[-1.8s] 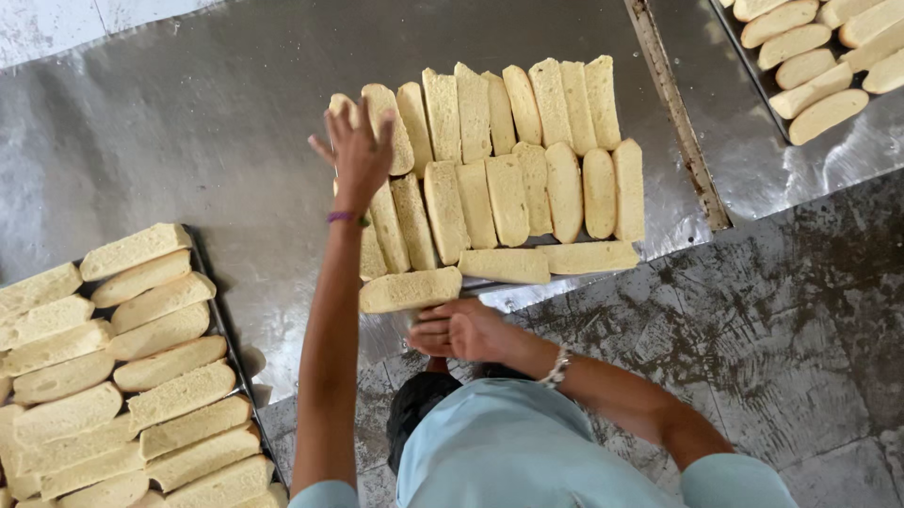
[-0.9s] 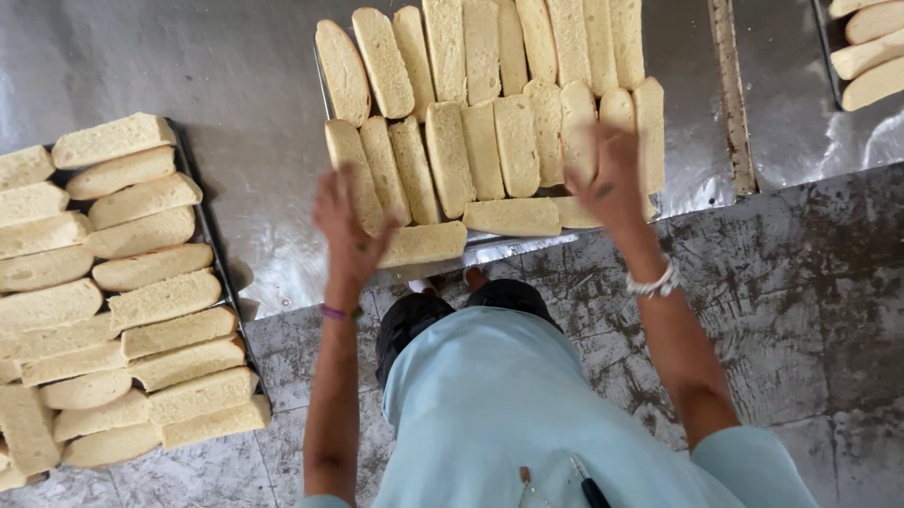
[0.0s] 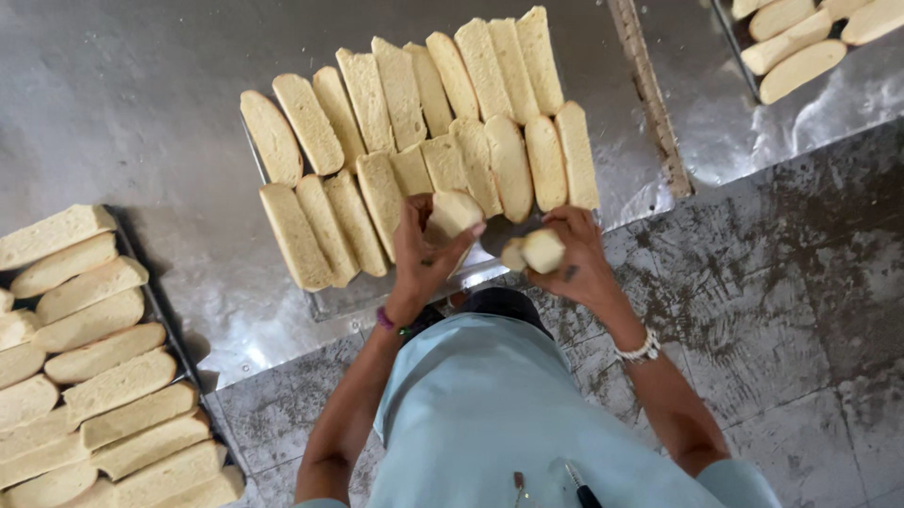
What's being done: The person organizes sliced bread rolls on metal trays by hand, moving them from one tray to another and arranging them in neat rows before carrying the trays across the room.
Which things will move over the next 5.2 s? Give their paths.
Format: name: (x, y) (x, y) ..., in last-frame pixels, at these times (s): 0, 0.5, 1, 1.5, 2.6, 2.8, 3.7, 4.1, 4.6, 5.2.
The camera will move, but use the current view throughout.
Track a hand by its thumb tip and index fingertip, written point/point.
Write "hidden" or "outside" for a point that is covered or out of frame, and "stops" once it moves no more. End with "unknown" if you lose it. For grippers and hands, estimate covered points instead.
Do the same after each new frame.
metal baking tray: (421, 176) (421, 176) (370, 196) (388, 183) (438, 174) (443, 172) (427, 208) (447, 195) stops
thick bread slice: (452, 216) (626, 168) (599, 177) (635, 99) stops
long bread slice: (542, 250) (674, 165) (631, 182) (626, 146) (671, 133) stops
thin bread slice: (516, 255) (669, 122) (658, 178) (636, 167) (673, 165) stops
long bread slice: (576, 155) (576, 155) (576, 155) (576, 155) (562, 160) (572, 163) (571, 176) stops
oval bread slice: (271, 137) (271, 137) (271, 137) (271, 137) (271, 137) (271, 137) (271, 137) (171, 194) (179, 173) (183, 174)
pale bread slice: (308, 124) (308, 124) (308, 124) (308, 124) (308, 124) (308, 124) (308, 124) (187, 176) (107, 151) (93, 146)
left hand: (480, 228)/(440, 201) (477, 236)/(473, 204) (257, 273)/(251, 258) (284, 256)/(274, 241) (312, 255)/(266, 238) (311, 251)/(279, 236) (294, 276)/(251, 256) (275, 202)/(246, 192) (284, 200)/(251, 185) (269, 199)/(247, 185)
right hand: (529, 276)/(537, 230) (626, 173)/(674, 160) (611, 173)/(641, 143) (619, 143)/(648, 131) (591, 222)/(600, 203) (590, 211)/(613, 188) (391, 224)/(383, 195) (312, 187)/(316, 149) (296, 198)/(297, 166) (296, 187)/(281, 161)

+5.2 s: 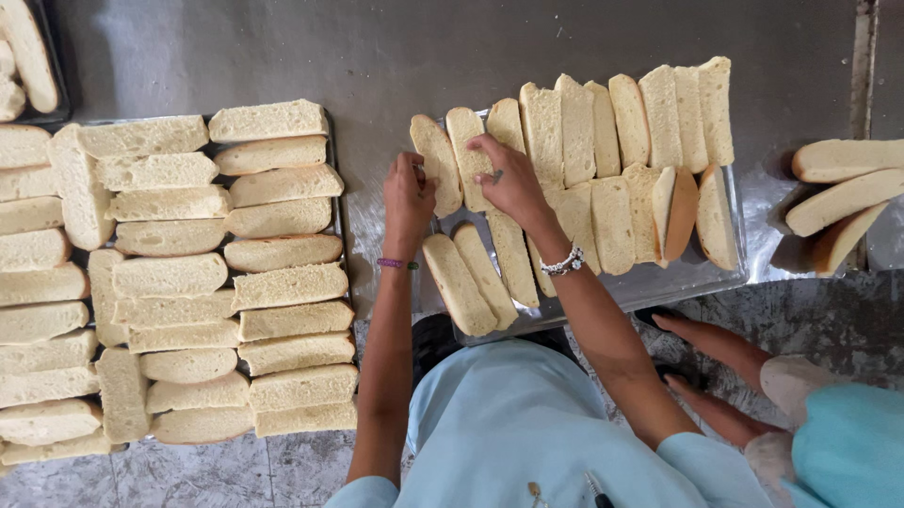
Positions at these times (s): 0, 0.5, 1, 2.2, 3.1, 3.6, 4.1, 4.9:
oval bread slice: (435, 165) (441, 164) (450, 143) (455, 133) (464, 132) (488, 158) stops
pale bread slice: (470, 158) (473, 160) (478, 143) (475, 139) (465, 140) (444, 144) (425, 147) (425, 147)
left hand: (434, 181)/(419, 162) (439, 181)/(422, 155) (528, 181)/(498, 112) (533, 180)/(519, 120) (535, 174)/(510, 118) (558, 170)/(538, 94) (615, 152)/(620, 133) (625, 149)/(629, 110)
right hand: (472, 178)/(468, 148) (483, 179)/(474, 146) (533, 145)/(529, 108) (549, 156)/(560, 115) (581, 145)/(585, 110) (671, 125)/(677, 99) (648, 136)/(662, 107) (662, 119)/(676, 93)

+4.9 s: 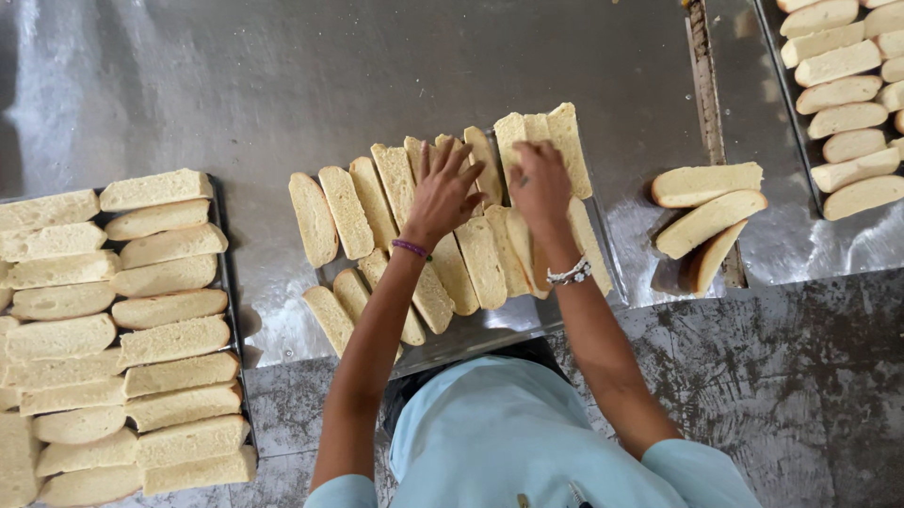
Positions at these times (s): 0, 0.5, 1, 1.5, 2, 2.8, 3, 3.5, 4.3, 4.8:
narrow bread slice: (353, 294) (353, 294) (353, 294) (312, 333) (279, 365) (283, 317) (290, 316) (293, 321) (290, 317) (307, 312)
left hand: (485, 199)/(482, 166) (509, 196)/(493, 148) (516, 201)/(506, 148) (332, 264)/(321, 242) (283, 373)/(258, 363) (284, 340)/(269, 326) (283, 340)/(269, 324) (267, 339)/(257, 324) (320, 335)/(300, 296) (330, 326)/(313, 288)
right hand: (506, 171)/(510, 148) (528, 162)/(534, 134) (547, 167)/(552, 131) (397, 240)/(385, 222) (311, 362)/(301, 323) (310, 329)/(319, 302) (313, 327)/(324, 301) (311, 317)/(321, 299) (357, 349)/(349, 328) (358, 355)/(359, 329)

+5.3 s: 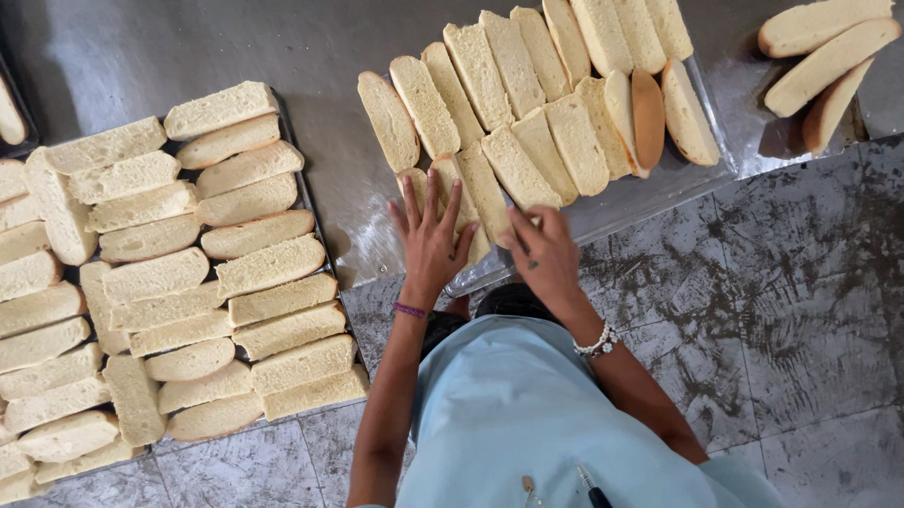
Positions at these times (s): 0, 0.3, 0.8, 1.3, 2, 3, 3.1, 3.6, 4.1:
long bread slice: (688, 113) (688, 113) (688, 113) (688, 113) (688, 113) (638, 141) (633, 152) (650, 174) (650, 174)
oval brown-crusted bread slice: (647, 120) (647, 120) (647, 120) (647, 120) (647, 120) (647, 120) (647, 120) (611, 162) (595, 185)
rounded bread slice: (620, 120) (620, 120) (620, 120) (620, 120) (620, 120) (566, 164) (565, 174) (562, 178) (548, 178)
narrow bread slice: (456, 202) (455, 201) (444, 189) (349, 269) stops
left hand: (476, 221)/(458, 179) (481, 225)/(458, 178) (535, 210)/(514, 159) (555, 214)/(538, 163) (557, 219)/(542, 162) (574, 158)/(554, 134) (566, 166)/(557, 150) (519, 197)/(518, 180) (476, 249)/(475, 219)
right hand: (504, 237)/(512, 210) (518, 224)/(517, 182) (580, 203)/(586, 185) (582, 208)/(569, 181) (582, 218)/(576, 196) (617, 168)/(671, 117) (625, 177)/(663, 116) (564, 199)/(570, 182) (519, 231)/(510, 191)

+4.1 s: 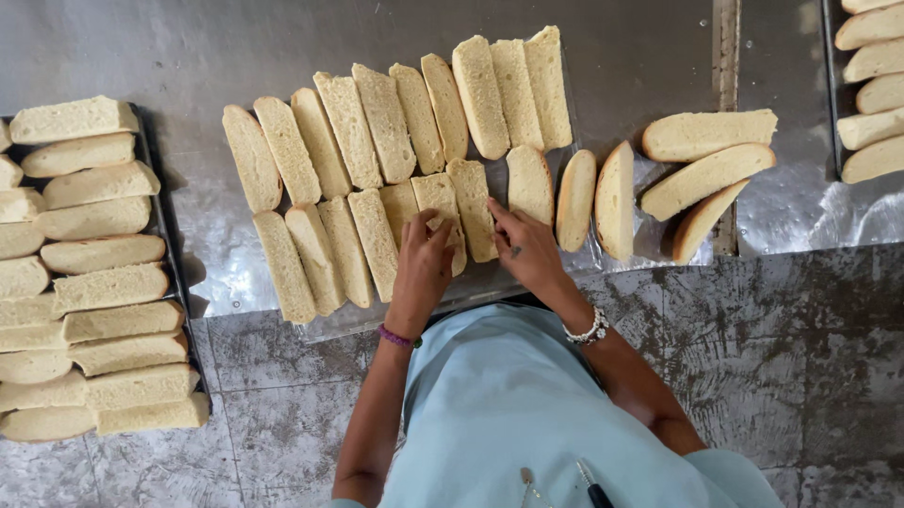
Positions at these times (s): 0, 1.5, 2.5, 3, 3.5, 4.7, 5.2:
thick bread slice: (708, 134) (708, 134) (708, 134) (708, 134) (708, 134) (420, 236) (420, 296)
long bread slice: (708, 178) (708, 178) (708, 178) (708, 178) (708, 178) (631, 186) (523, 268)
long bread slice: (614, 200) (614, 200) (637, 168) (614, 158) (607, 157) (633, 172) (633, 172)
oval brown-crusted bread slice: (575, 200) (590, 185) (582, 182) (586, 177) (584, 179) (598, 184) (598, 184)
rounded bread slice: (530, 188) (531, 203) (539, 153) (559, 179) stops
left hand: (449, 251)/(452, 221) (534, 264)/(534, 222) (585, 189)/(570, 164) (598, 192)/(589, 154) (597, 191)/(585, 151) (391, 275)/(373, 234) (394, 329)/(370, 302)
right hand: (495, 238)/(490, 196) (583, 218)/(586, 190) (631, 198)/(653, 173) (610, 193)/(627, 163) (616, 188)/(632, 160) (627, 230)/(639, 210) (530, 303)/(507, 295)

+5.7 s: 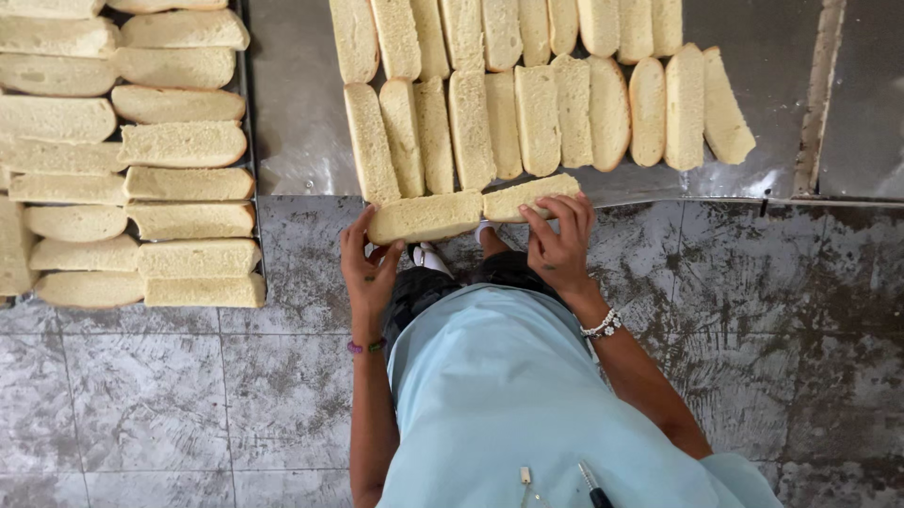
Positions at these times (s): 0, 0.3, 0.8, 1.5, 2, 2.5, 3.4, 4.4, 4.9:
thick bread slice: (424, 217) (425, 217) (430, 218) (290, 287) (332, 281) (565, 216) (528, 210) (637, 191) (628, 189)
long bread slice: (531, 198) (527, 199) (530, 202) (530, 202) (523, 197) (496, 204) (443, 187) (542, 200) (531, 200)
thin bread slice: (725, 107) (725, 107) (744, 105) (401, 246) (387, 232) (397, 236) (456, 227) stops
left hand: (400, 241)/(374, 207) (402, 247)/(354, 209) (387, 233)/(363, 218) (249, 312)/(246, 296) (286, 305)/(282, 295) (479, 274)/(466, 228) (445, 223)/(429, 202) (516, 234)/(548, 209) (496, 228)/(517, 199)
right hand: (537, 227)/(522, 208) (543, 224)/(536, 206) (731, 144)/(766, 131) (437, 245)/(434, 223) (421, 228)/(423, 209) (591, 223)/(602, 197) (566, 200)/(586, 189) (674, 189)/(690, 177) (696, 185)/(695, 178)

